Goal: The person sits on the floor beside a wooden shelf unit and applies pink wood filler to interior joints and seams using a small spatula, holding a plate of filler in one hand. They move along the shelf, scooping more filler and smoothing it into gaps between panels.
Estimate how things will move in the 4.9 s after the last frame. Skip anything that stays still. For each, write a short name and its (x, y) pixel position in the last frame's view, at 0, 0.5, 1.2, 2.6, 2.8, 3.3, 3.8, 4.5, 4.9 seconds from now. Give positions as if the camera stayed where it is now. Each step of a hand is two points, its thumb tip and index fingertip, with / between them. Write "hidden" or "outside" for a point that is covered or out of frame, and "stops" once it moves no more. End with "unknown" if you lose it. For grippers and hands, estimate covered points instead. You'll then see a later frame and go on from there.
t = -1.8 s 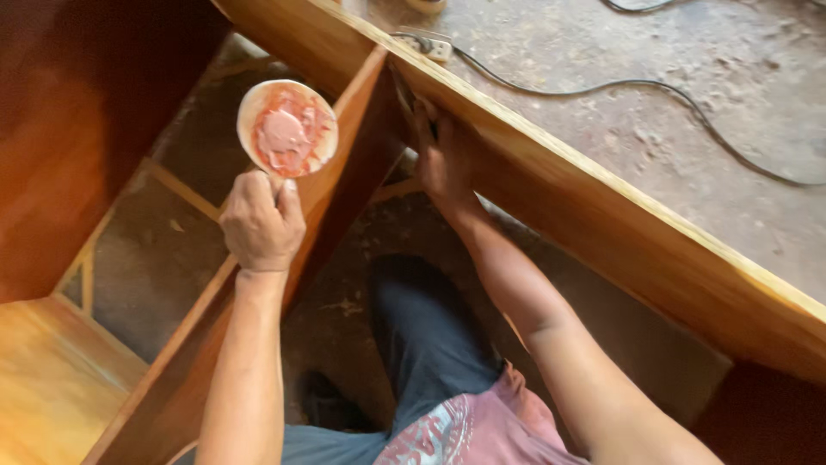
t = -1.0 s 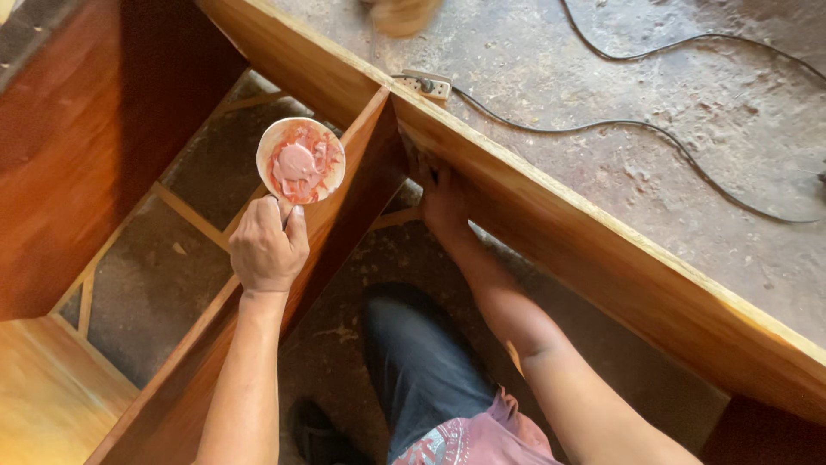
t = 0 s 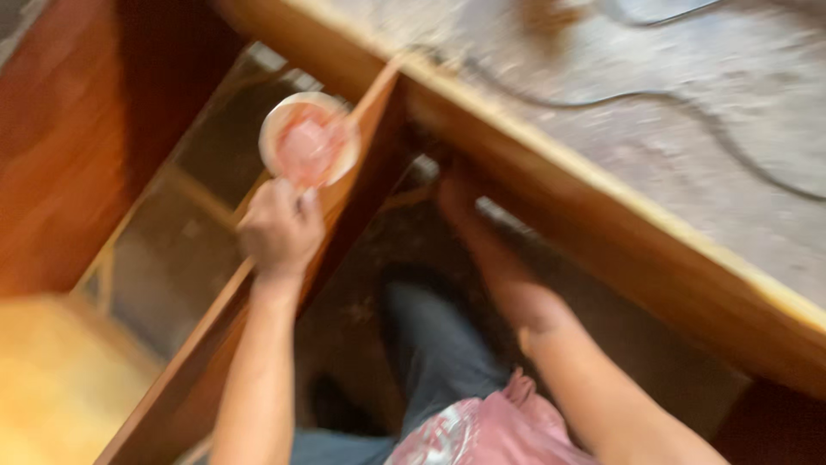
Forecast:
round white plate of pink filler with handle: (308, 141) (314, 140) (325, 137) hidden hidden hidden hidden hidden hidden
small metal spatula with dark handle: (432, 149) (435, 134) (403, 167) hidden hidden hidden hidden hidden hidden
right hand: (438, 166)/(431, 138) (446, 172)/(442, 141) (400, 167)/(394, 162) unknown

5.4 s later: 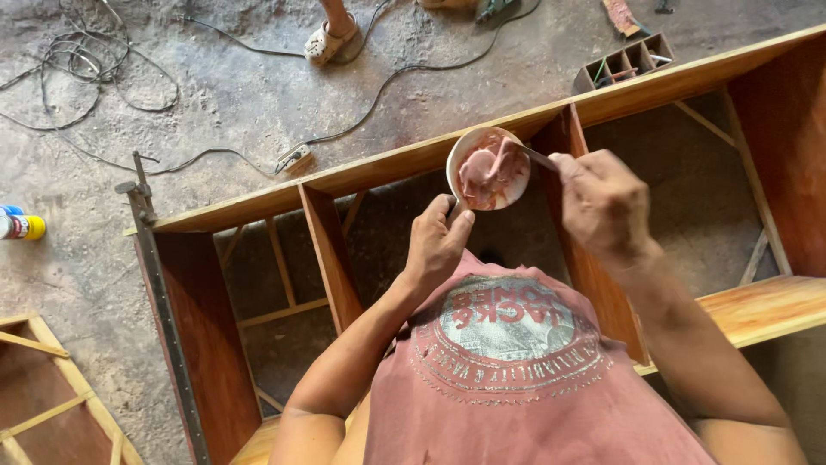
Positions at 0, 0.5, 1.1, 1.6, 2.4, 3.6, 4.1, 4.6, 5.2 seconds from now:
round white plate of pink filler with handle: (488, 168) (465, 178) (452, 183) (428, 209) (414, 264) (295, 235) (303, 228) stops
small metal spatula with dark handle: (538, 158) (499, 203) (485, 208) (452, 224) (390, 223) (328, 196) (327, 199) (327, 200) (325, 220)
left hand: (466, 213)/(460, 215) (456, 222)/(451, 223) (440, 227)/(441, 227) (425, 251)/(423, 252) (438, 278)/(434, 283) (309, 251)/(310, 255) stops
right hand: (565, 175)/(552, 165) (529, 201)/(520, 195) (520, 215)/(496, 204) (477, 233)/(455, 229) (404, 224)/(390, 221) (338, 200)/(329, 193) (342, 205)/(333, 197) (341, 203)/(335, 194) (322, 219)/(319, 212)

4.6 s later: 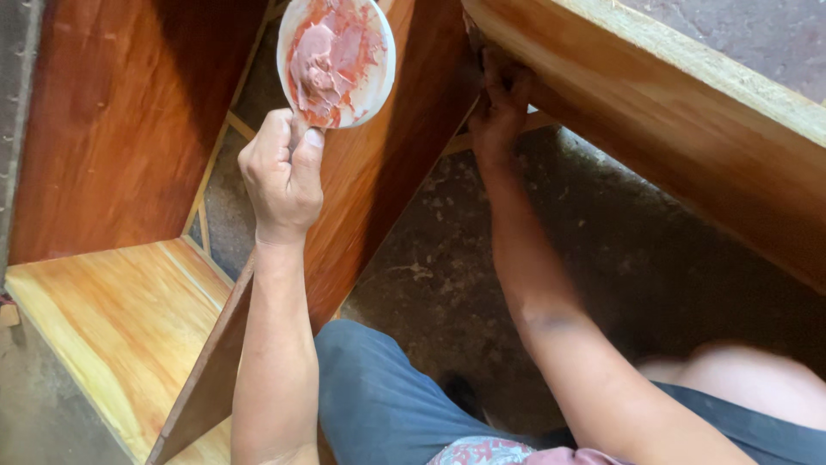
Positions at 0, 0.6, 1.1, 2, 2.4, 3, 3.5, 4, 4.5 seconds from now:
round white plate of pink filler with handle: (336, 58) (330, 58) (330, 63) (334, 72) (336, 72) (336, 70) (325, 75) (328, 68) (330, 76)
small metal spatula with dark handle: (480, 54) (436, 86) (493, 104) (487, 79) (489, 75) (493, 96) (444, 89) (445, 107) (494, 103)
left hand: (312, 129)/(305, 137) (307, 129)/(298, 138) (307, 129)/(297, 143) (305, 133)/(297, 147) (307, 131)/(296, 148) (307, 130)/(296, 146) (298, 129)/(291, 148) stops
right hand: (498, 87)/(505, 58) (431, 80)/(443, 61) (492, 119)/(498, 84) (492, 80)/(508, 64) (506, 83)/(518, 62) (493, 94)/(499, 65) (446, 96)/(454, 76) (449, 95)/(456, 77) (498, 117)/(496, 89)

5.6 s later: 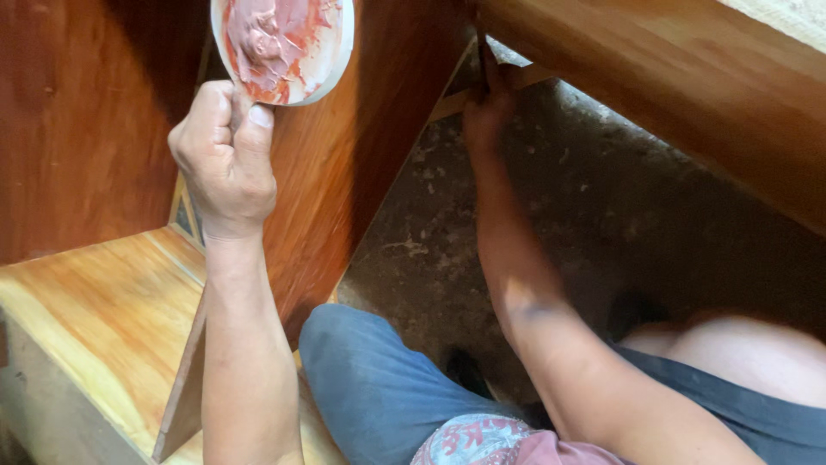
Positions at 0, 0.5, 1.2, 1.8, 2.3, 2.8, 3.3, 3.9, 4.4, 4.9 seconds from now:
round white plate of pink filler with handle: (283, 32) (282, 34) (279, 39) (271, 26) (263, 10) (269, 14) (270, 14) (275, 19) (274, 23) (257, 21)
small metal spatula with dark handle: (483, 54) (479, 57) (458, 56) (418, 22) outside outside outside outside outside (480, 57)
left hand: (257, 104)/(249, 125) (257, 103)/(247, 124) (254, 102)/(245, 129) (247, 98)/(244, 119) (244, 89)/(241, 107) (246, 90)/(242, 106) (245, 89)/(244, 104) (248, 87)/(243, 105) (248, 92)/(241, 108) (240, 95)/(230, 114)
right hand: (484, 45)/(485, 40) (477, 45)/(482, 18) (445, 43)/(438, 37) (421, 43)/(432, 13) outside outside outside outside outside (479, 50)/(472, 44)

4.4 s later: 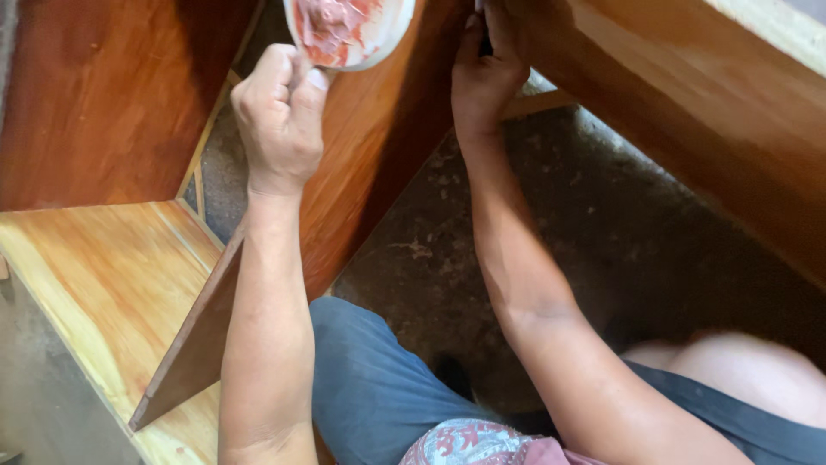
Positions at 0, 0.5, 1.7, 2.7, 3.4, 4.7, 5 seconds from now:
round white plate of pink filler with handle: (348, 15) (333, 11) (341, 26) outside outside (354, 34) (355, 35)
small metal spatula with dark handle: (480, 13) (508, 80) (494, 82) (425, 21) (405, 64) (482, 67) (498, 80)
left hand: (315, 71)/(303, 85) (307, 73)/(292, 90) (311, 75)/(297, 89) (333, 60)/(312, 31) (331, 61)/(317, 37) (324, 81)/(307, 62) (320, 86)/(306, 64)
right hand: (479, 19)/outside (508, 74)/(503, 67) (509, 57)/(504, 40) (454, 45)/(431, 15) (453, 75)/(430, 55) (493, 55)/(493, 44) (500, 66)/(488, 71)

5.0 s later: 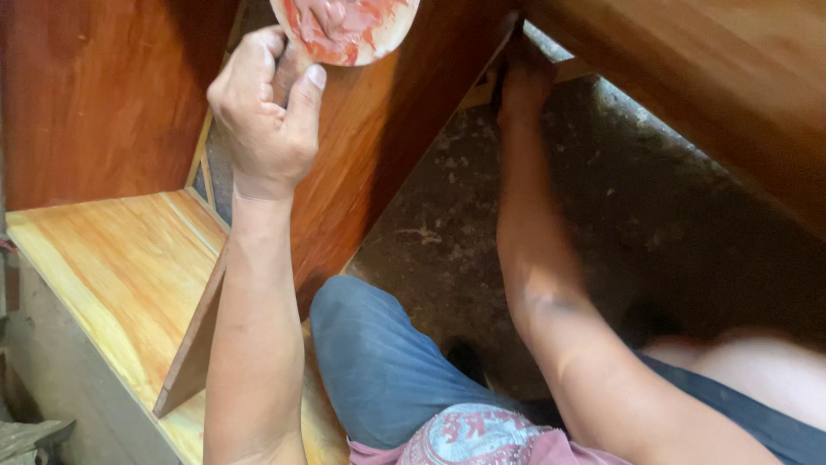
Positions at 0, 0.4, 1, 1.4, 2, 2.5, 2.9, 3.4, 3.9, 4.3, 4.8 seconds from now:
round white plate of pink filler with handle: (345, 13) (340, 7) outside outside outside (342, 9) (340, 6) (346, 9) (348, 1) outside outside
small metal spatula with dark handle: (510, 49) (524, 57) (524, 43) (528, 45) (505, 49) (483, 54) (469, 61) (529, 48) (507, 34) outside outside
right hand: (512, 33)/(499, 39) (524, 22)/(514, 23) (531, 19)/(527, 14) (522, 19)/(520, 7) (505, 36)/(503, 17) (501, 34)/(500, 12) (483, 22)/(493, 3) (527, 42)/(537, 18) (516, 46)/(517, 17) (519, 15)/outside (506, 14)/outside

